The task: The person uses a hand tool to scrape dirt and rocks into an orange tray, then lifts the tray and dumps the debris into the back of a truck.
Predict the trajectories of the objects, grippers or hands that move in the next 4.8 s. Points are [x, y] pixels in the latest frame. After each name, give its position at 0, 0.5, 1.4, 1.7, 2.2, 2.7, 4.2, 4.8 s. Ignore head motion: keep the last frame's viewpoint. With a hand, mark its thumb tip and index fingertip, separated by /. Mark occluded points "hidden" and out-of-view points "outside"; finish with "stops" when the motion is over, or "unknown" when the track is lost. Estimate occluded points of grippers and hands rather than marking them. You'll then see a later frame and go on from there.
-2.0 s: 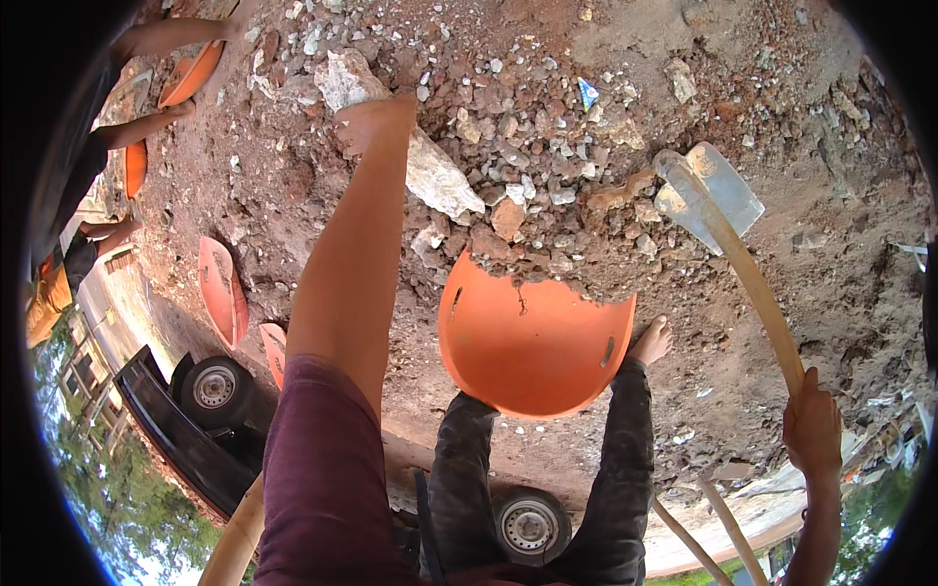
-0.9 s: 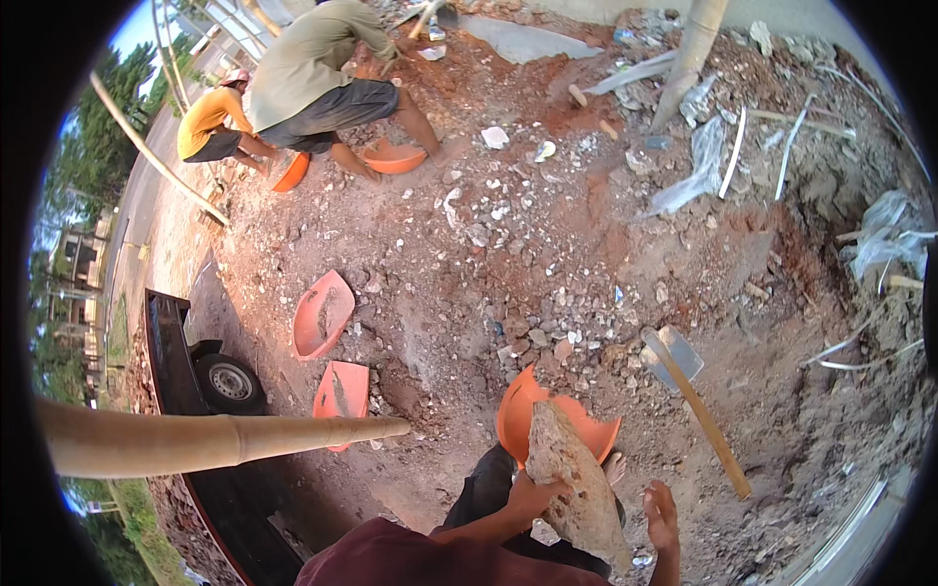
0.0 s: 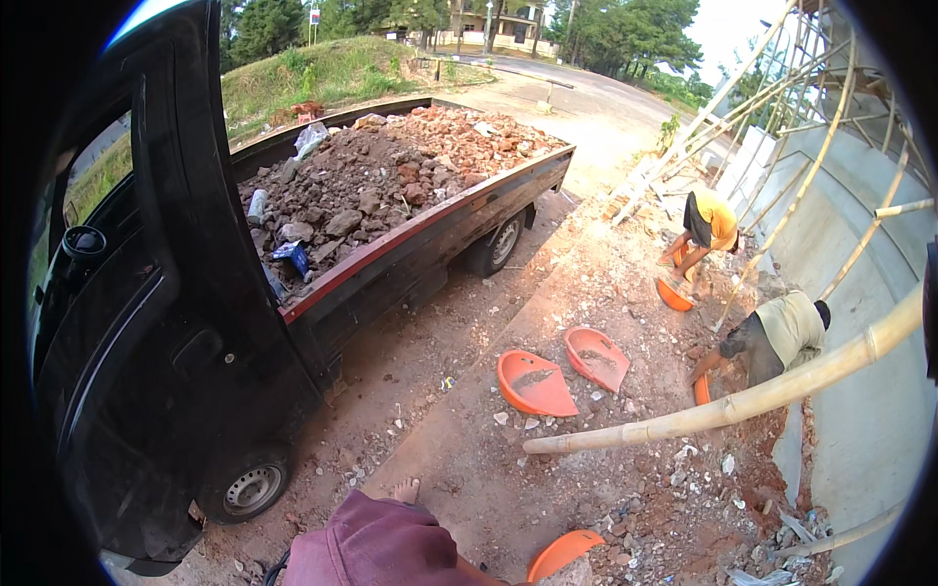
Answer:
large pale stone slab: [468, 316] [355, 60] hidden hidden hidden hidden hidden hidden
left hand: outside/[549, 576] [219, 145]/[260, 149] [411, 479]/[400, 475] [424, 502]/[417, 501] [512, 540]/[503, 533] [603, 544]/[588, 543] outside outside
right hand: [574, 540]/[566, 533] [411, 52]/[397, 76] [492, 563]/[487, 571] outside outside outside outside outside

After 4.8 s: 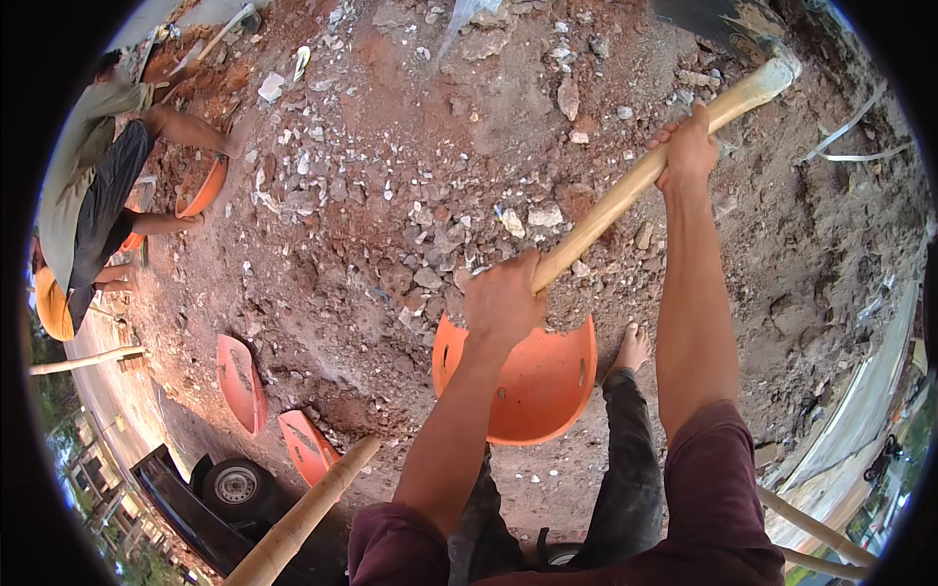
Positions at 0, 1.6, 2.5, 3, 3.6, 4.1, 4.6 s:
hoe with wooden handle: [660, 158] [612, 156] [617, 291] [593, 210] [555, 386] [669, 207] [562, 350]
left hand: [544, 309]/[532, 296] [544, 334]/[537, 321] [564, 493]/[557, 486] [561, 400]/[552, 388] [488, 561]/[477, 549] [603, 360]/[592, 344] [503, 506]/[494, 494]
right hand: [680, 113]/[667, 133] [617, 126]/[613, 151] [592, 328]/[589, 328] [579, 184]/[585, 202] [527, 402]/[533, 408] [675, 151]/[673, 176] [551, 335]/[551, 349]

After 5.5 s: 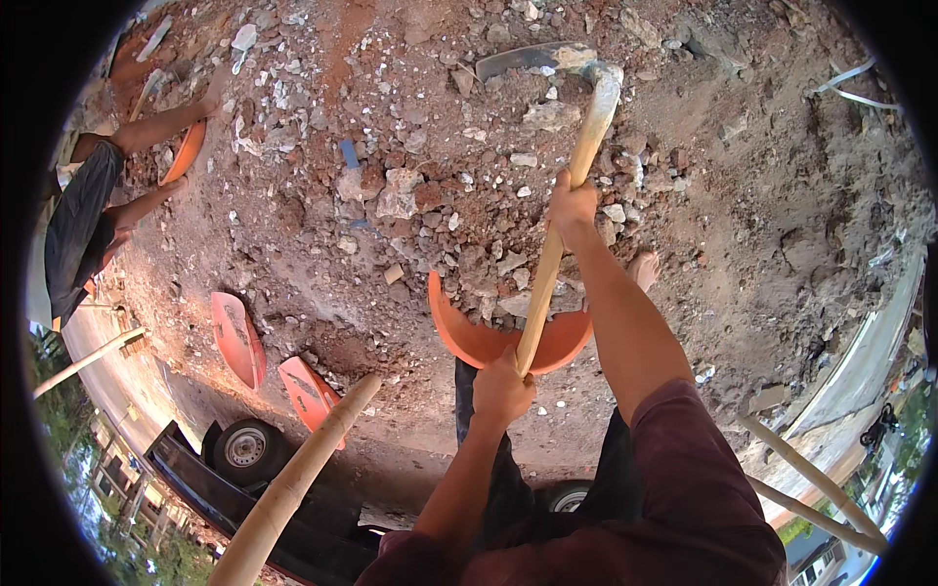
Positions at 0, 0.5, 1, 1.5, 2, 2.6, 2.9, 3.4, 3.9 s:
hoe with wooden handle: [575, 183] [544, 343] [710, 249] [608, 292] [586, 368] [571, 270] [558, 327] [676, 315] [751, 233]
left hand: [526, 375]/[515, 358] [474, 520]/[463, 513] [609, 324]/[611, 311] [518, 448]/[506, 431] [461, 544]/[451, 535] [515, 435]/[503, 419] [482, 507]/[469, 497] [579, 496]/[559, 476] [427, 309]/[422, 318]
right hand: [561, 171]/[564, 188] [514, 356]/[518, 363] [729, 220]/[718, 232] [591, 272]/[584, 289] [531, 389]/[540, 391] [562, 245]/[555, 268] [539, 318]/[535, 334] [652, 316]/[660, 327] [679, 223]/[682, 220]

